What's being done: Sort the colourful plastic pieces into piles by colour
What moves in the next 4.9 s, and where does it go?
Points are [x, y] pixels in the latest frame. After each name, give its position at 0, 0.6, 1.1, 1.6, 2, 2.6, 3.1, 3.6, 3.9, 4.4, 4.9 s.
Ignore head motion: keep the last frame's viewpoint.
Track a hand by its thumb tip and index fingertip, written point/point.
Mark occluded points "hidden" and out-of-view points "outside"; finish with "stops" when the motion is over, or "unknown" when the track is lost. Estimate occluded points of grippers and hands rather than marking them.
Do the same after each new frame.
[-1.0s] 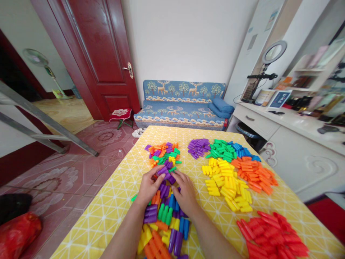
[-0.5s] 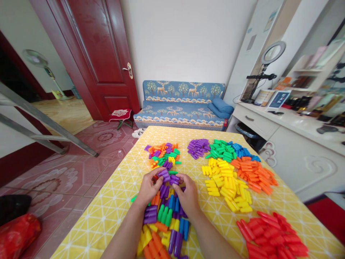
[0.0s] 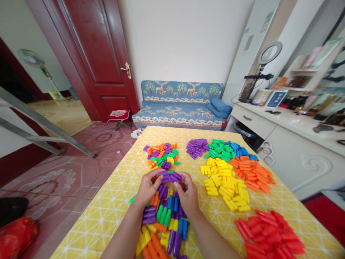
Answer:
purple plastic block: [176, 178] [197, 143] [193, 142] hidden hidden hidden hidden hidden hidden hidden hidden
purple plastic block: [164, 177] [165, 177] [165, 177] [167, 179] [174, 176] [194, 143] hidden hidden hidden hidden hidden
purple plastic block: hidden [182, 192] [182, 192] [182, 192] [182, 192] [182, 192] [182, 192] [177, 182] stops
left hand: [163, 176]/[165, 172] [163, 176]/[165, 172] [163, 176]/[165, 172] [165, 179]/[167, 175] [165, 178]/[167, 176] [164, 177]/[166, 176] [165, 178]/[166, 177] [164, 178]/[166, 176] [149, 167]/[151, 165] [175, 153]/[173, 144] [174, 156]/[178, 153]
right hand: [177, 183]/[178, 174] [196, 145]/[197, 141] [193, 144]/[193, 140] [169, 183]/[167, 176] [176, 179]/[175, 175] [194, 145]/[192, 145] [182, 167]/[179, 162] [177, 186]/[175, 178] [176, 184]/[175, 179] [181, 179]/[180, 176] [183, 178]/[181, 175]

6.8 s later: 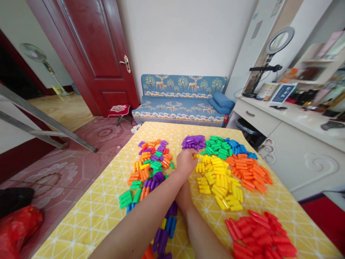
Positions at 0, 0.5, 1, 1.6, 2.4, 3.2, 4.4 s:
yellow plastic block: [196, 156] [207, 160] hidden hidden hidden hidden hidden
left hand: [195, 157]/[197, 154] [204, 168]/[206, 166] [188, 186]/[195, 181] [154, 170]/[159, 163] [154, 172]/[165, 166] stops

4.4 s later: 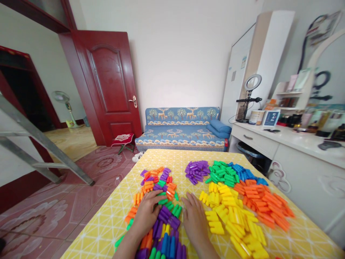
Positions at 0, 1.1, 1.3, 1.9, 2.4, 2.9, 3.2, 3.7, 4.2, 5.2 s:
left hand: [158, 205]/[167, 197] [159, 205]/[167, 198] [159, 206]/[167, 198] [160, 205]/[167, 198] [159, 205]/[167, 198] [159, 205]/[167, 198] [160, 205]/[167, 198] [160, 205]/[167, 198] [160, 205]/[167, 198] [159, 197]/[164, 193]

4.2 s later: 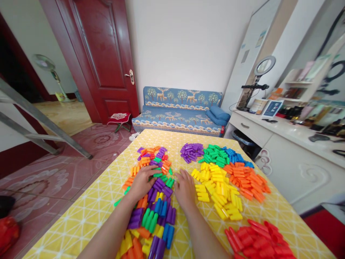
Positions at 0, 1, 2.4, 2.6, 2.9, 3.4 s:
green plastic block: [170, 183] [170, 183] [218, 145] [220, 150] [215, 149] hidden
left hand: [155, 180]/[162, 175] [154, 173]/[159, 170] [163, 179]/[167, 178] stops
right hand: [177, 185]/[174, 175] [175, 182]/[172, 171] [219, 140]/[220, 143] [220, 147]/[222, 149] [217, 147]/[216, 147] [201, 143]/[200, 142]

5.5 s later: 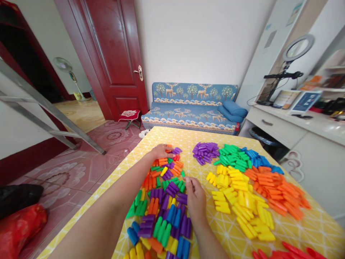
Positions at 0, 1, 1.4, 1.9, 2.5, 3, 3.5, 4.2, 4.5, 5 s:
purple plastic block: [168, 175] [175, 177] [183, 174] [189, 142] [192, 147] [190, 146] [190, 146] hidden hidden hidden
purple plastic block: [177, 151] [177, 151] [177, 151] [177, 151] [177, 151] [177, 151] [181, 154] [193, 144] hidden hidden
left hand: [174, 153]/[172, 148] [175, 181]/[179, 175] [183, 174]/[179, 169] [191, 145]/[187, 142] [191, 147]/[191, 148] [175, 153]/[181, 147] [179, 157]/[184, 153] [194, 145]/[195, 142] [199, 144]/[197, 140] [211, 168]/[208, 144]
right hand: [188, 179]/[184, 180] [188, 181]/[185, 179] [193, 179]/[190, 174] [208, 179]/[200, 176] [208, 177]/[200, 175] [205, 178]/[197, 175] stops

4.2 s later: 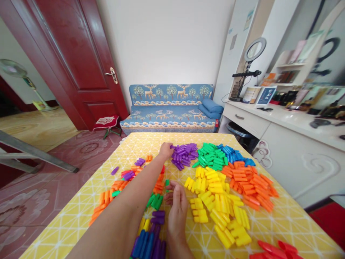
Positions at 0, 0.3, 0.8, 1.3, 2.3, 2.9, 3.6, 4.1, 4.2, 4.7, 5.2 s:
purple plastic block: [140, 162] [140, 162] [140, 162] [140, 162] [140, 162] [141, 160] [178, 146] hidden hidden hidden hidden
single purple plastic peg: [115, 170] [115, 170] [115, 170] [115, 170] [115, 170] [115, 170] [115, 170] [115, 170] [115, 170] [114, 165] [129, 171]
left hand: [173, 149]/[174, 146] [177, 148]/[176, 144] [190, 172]/[184, 147] [188, 161]/[192, 151] [178, 162]/[185, 157] [141, 164]/[142, 159] [177, 149]/[180, 144] [155, 153]/[156, 147] [138, 157]/[140, 152] [119, 169]/[120, 167] [127, 179]/[133, 174]

